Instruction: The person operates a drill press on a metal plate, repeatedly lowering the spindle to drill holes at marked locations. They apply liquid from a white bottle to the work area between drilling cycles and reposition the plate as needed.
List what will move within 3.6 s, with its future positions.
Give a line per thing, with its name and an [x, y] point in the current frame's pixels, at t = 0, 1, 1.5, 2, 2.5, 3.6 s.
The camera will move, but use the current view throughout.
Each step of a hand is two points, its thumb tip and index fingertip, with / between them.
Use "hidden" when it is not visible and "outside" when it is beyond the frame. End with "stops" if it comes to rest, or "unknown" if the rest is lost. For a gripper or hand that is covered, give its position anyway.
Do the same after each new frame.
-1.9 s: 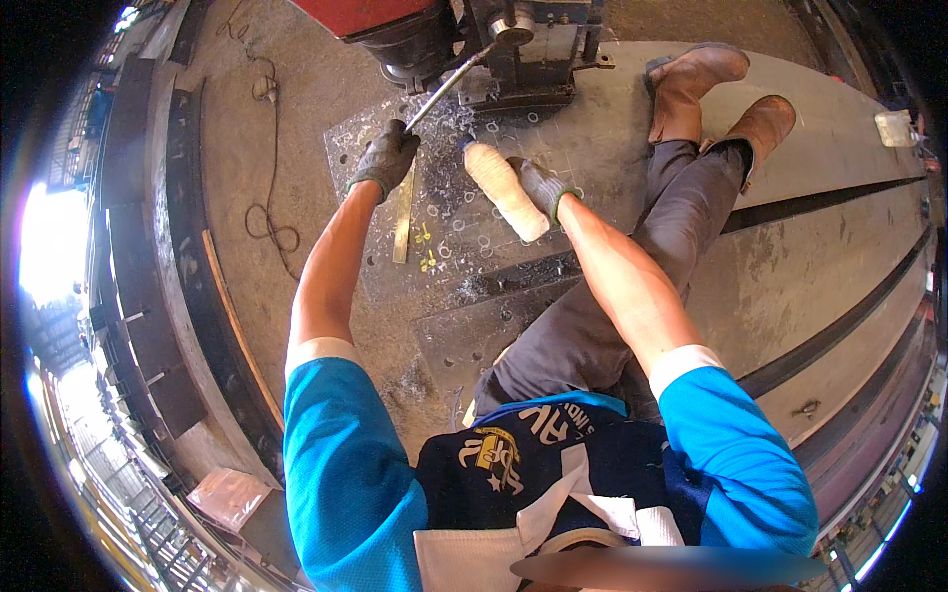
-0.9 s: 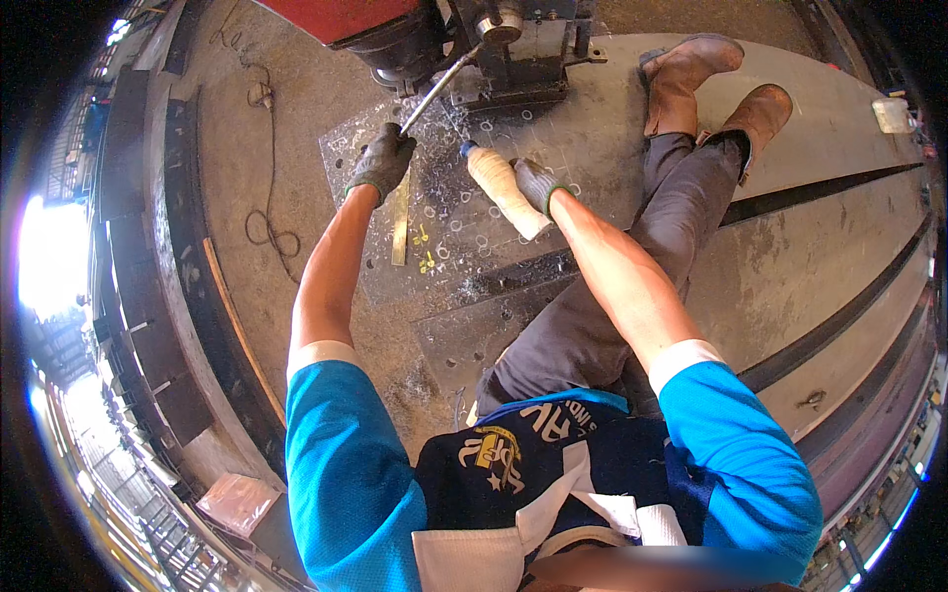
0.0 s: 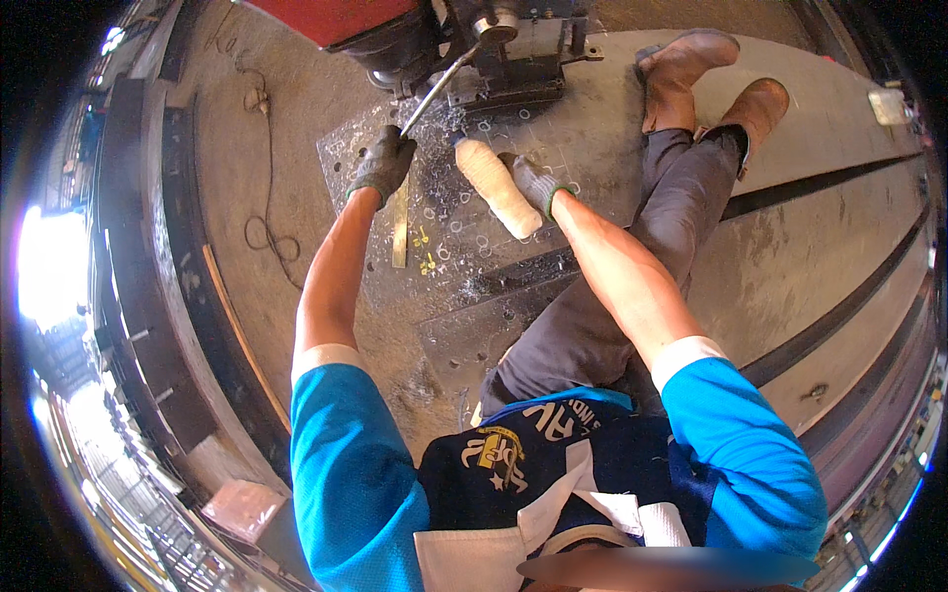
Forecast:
three-spoke drill feed handle: [493, 30] [480, 30] stops

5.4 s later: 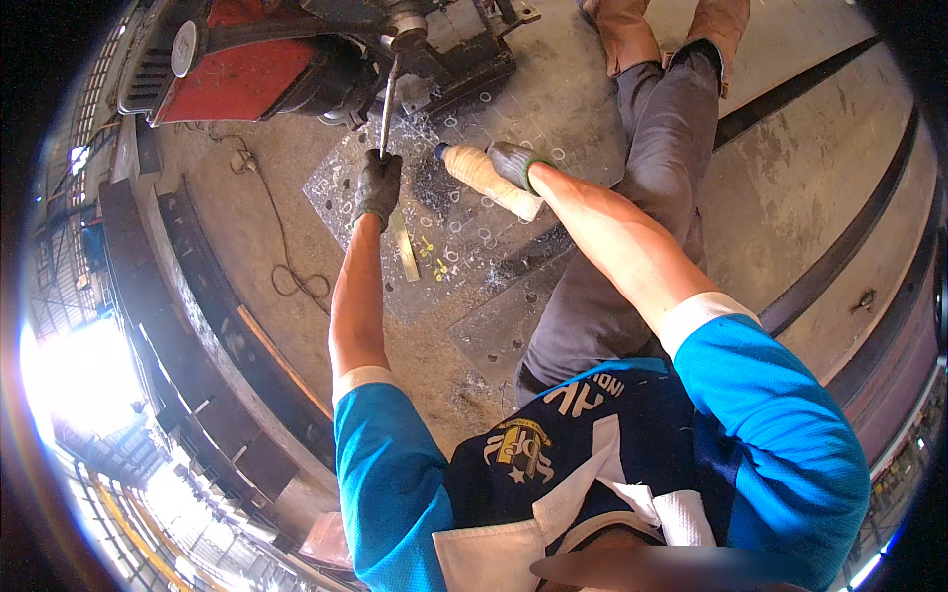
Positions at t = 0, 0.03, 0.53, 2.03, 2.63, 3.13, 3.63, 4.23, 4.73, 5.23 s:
white plastic bottle with blue cap: [489, 182] [489, 182] [486, 178] [490, 178] [486, 175] [492, 179] [484, 174] [494, 177] [474, 164] [457, 30]
three-spoke drill feed handle: [404, 30] [405, 29] [406, 26] [408, 26] [408, 26] [407, 26] [407, 25] [408, 26] [400, 33] [366, 63]
left hand: [397, 159]/[385, 162] [397, 159]/[386, 163] [399, 154]/[388, 158] [404, 152]/[393, 157] [405, 150]/[396, 155] [407, 149]/[397, 155] [407, 148]/[398, 154] [410, 148]/[401, 153] [408, 146]/[401, 150] [398, 146]/[389, 148]
right hand: [485, 166]/[490, 163] [486, 165]/[489, 161] [482, 161]/[480, 162] [488, 159]/[490, 158] [480, 163]/[480, 163] [490, 158]/[493, 158] [482, 165]/[484, 163] [488, 162]/[489, 157] [484, 160]/[481, 150] [513, 44]/outside

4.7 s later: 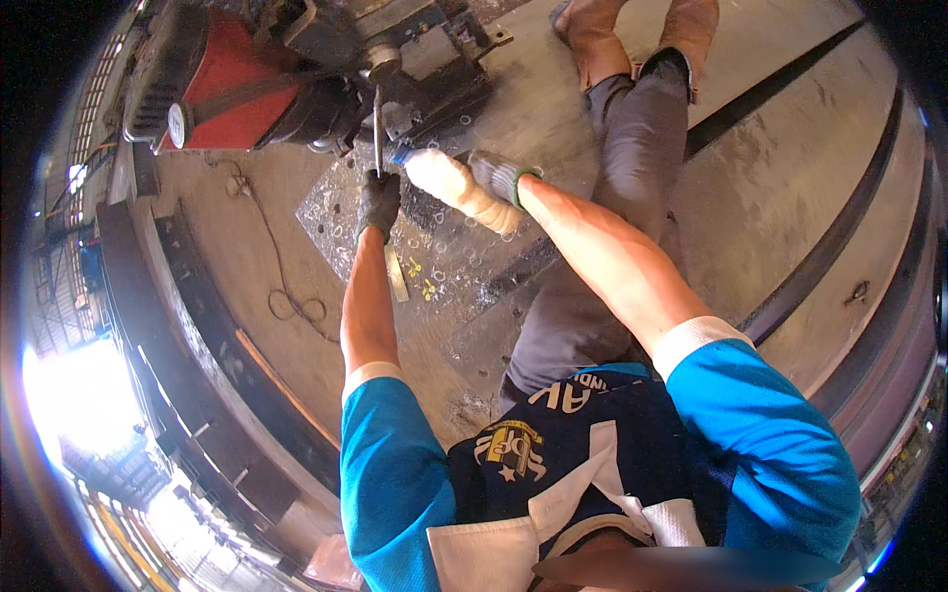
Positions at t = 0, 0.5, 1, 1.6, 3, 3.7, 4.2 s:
white plastic bottle with blue cap: [459, 189] [428, 62] [777, 134] [737, 205] hidden [706, 219] [706, 219]
flat brass-colored metal strip: [394, 269] [394, 269] [394, 269] [394, 269] [394, 269] [394, 269] [389, 241]
three-spoke drill feed handle: [382, 64] [352, 94] [329, 83] [334, 84] [363, 54] [400, 91] [386, 147]
left hand: [395, 174]/[388, 179] [385, 175]/[377, 177] [375, 185]/[366, 185] [226, 168]/[209, 171] outside outside [409, 280]/[382, 287]
right hand: [466, 184]/[464, 175] [474, 74]/[454, 14] [783, 120]/[774, 104] [752, 209]/[754, 202] outside outside [565, 28]/[558, 12]

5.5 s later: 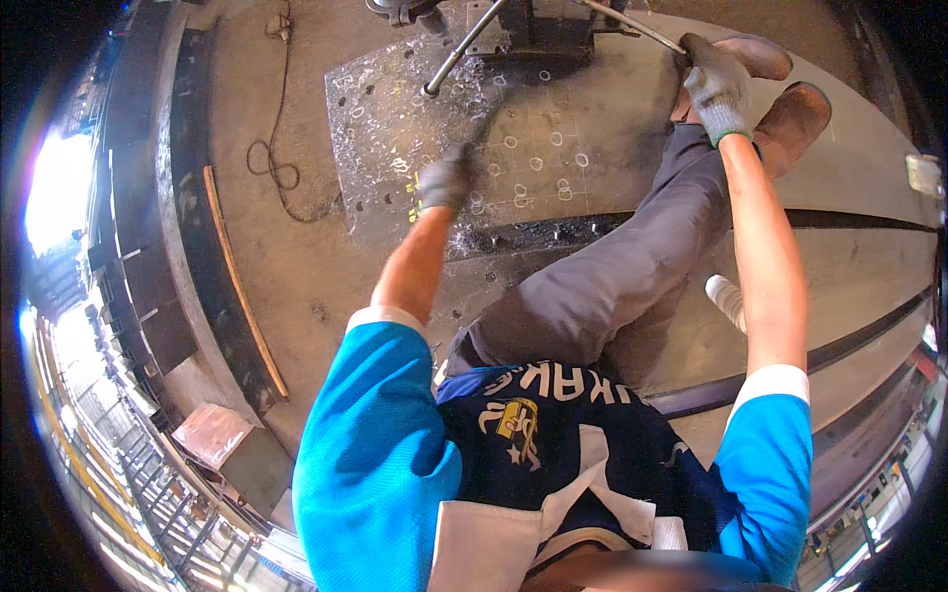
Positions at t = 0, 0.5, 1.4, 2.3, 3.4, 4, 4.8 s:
flat brass-colored metal strip: [483, 126] [450, 119] [304, 184] [416, 71] [447, 91] [448, 65] [331, 154]
three-spoke drill feed handle: [592, 6] outside stops
left hand: [458, 164]/[454, 154] [442, 171]/[436, 168] [336, 182]/[333, 188] [455, 98]/[462, 98] [441, 117]/[436, 119] [441, 110]/[437, 107] [369, 159]/[368, 162]
right hand: [689, 59]/[687, 47] [668, 85]/[655, 81] [679, 86]/[672, 80] [702, 111]/[688, 109] [676, 71]/[663, 76] [677, 69]/[671, 79] [682, 72]/[682, 59]

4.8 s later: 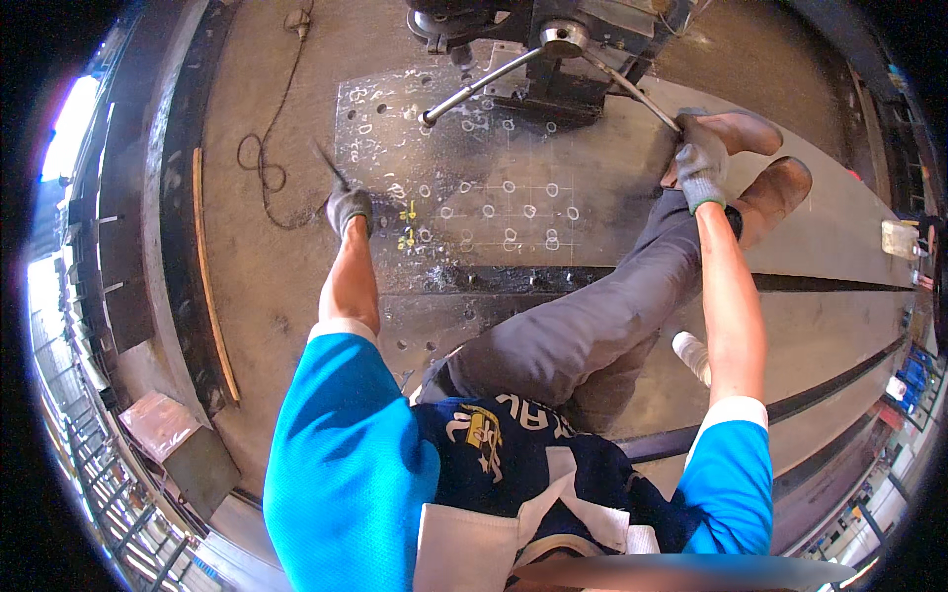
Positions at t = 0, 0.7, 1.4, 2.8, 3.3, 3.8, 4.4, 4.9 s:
flat brass-colored metal strip: [332, 166] [363, 189] [412, 198] stops
three-spoke drill feed handle: [563, 38] [564, 33] [568, 37] [617, 53] [615, 51] [635, 61] [682, 160] [600, 48]
red and black magnetic drill press: [526, 40] [526, 40] [520, 18] [575, 45] [572, 48] [591, 62] [573, 32] [595, 52]
left hand: [367, 178]/[364, 181] [380, 228]/[376, 227] unknown
right hand: [680, 141]/[681, 128] [677, 137]/[671, 124] [723, 117]/[723, 105] [750, 170]/[751, 161] [761, 160]/[759, 142] [792, 134]/[798, 137] [713, 115]/[710, 113] [655, 151]/[656, 149]

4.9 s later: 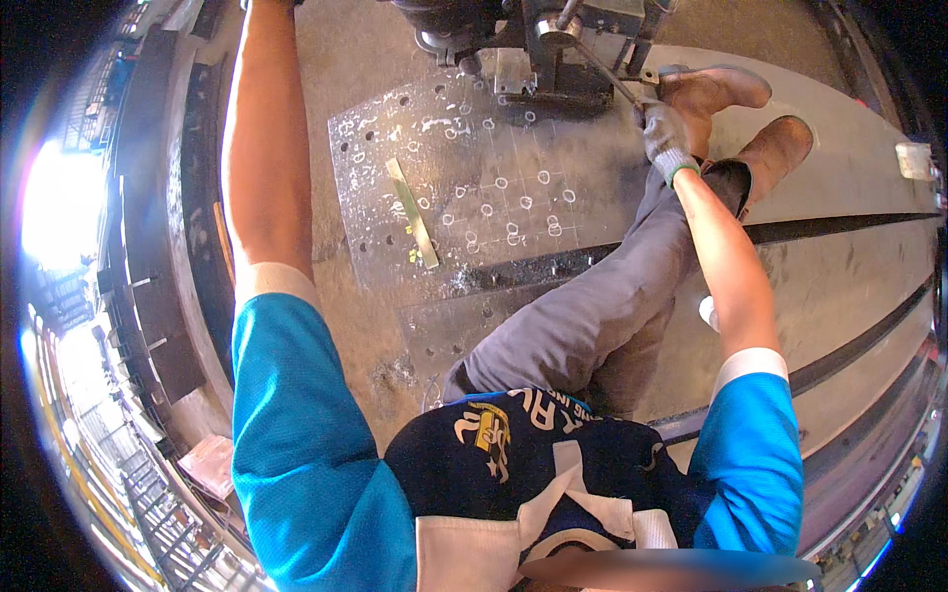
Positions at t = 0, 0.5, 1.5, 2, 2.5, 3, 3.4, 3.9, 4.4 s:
white plastic bottle with blue cap: [709, 312] [709, 312] [709, 312] [709, 312] [709, 312] [709, 312] [709, 312] [709, 312] [729, 326]
right hand: [641, 116]/[642, 114] [683, 108]/[681, 89] [691, 120]/[691, 104] [695, 125]/[696, 106] [689, 110]/[684, 97] [631, 7]/outside [634, 3]/outside [802, 290]/[806, 261] [759, 327]/[755, 328]

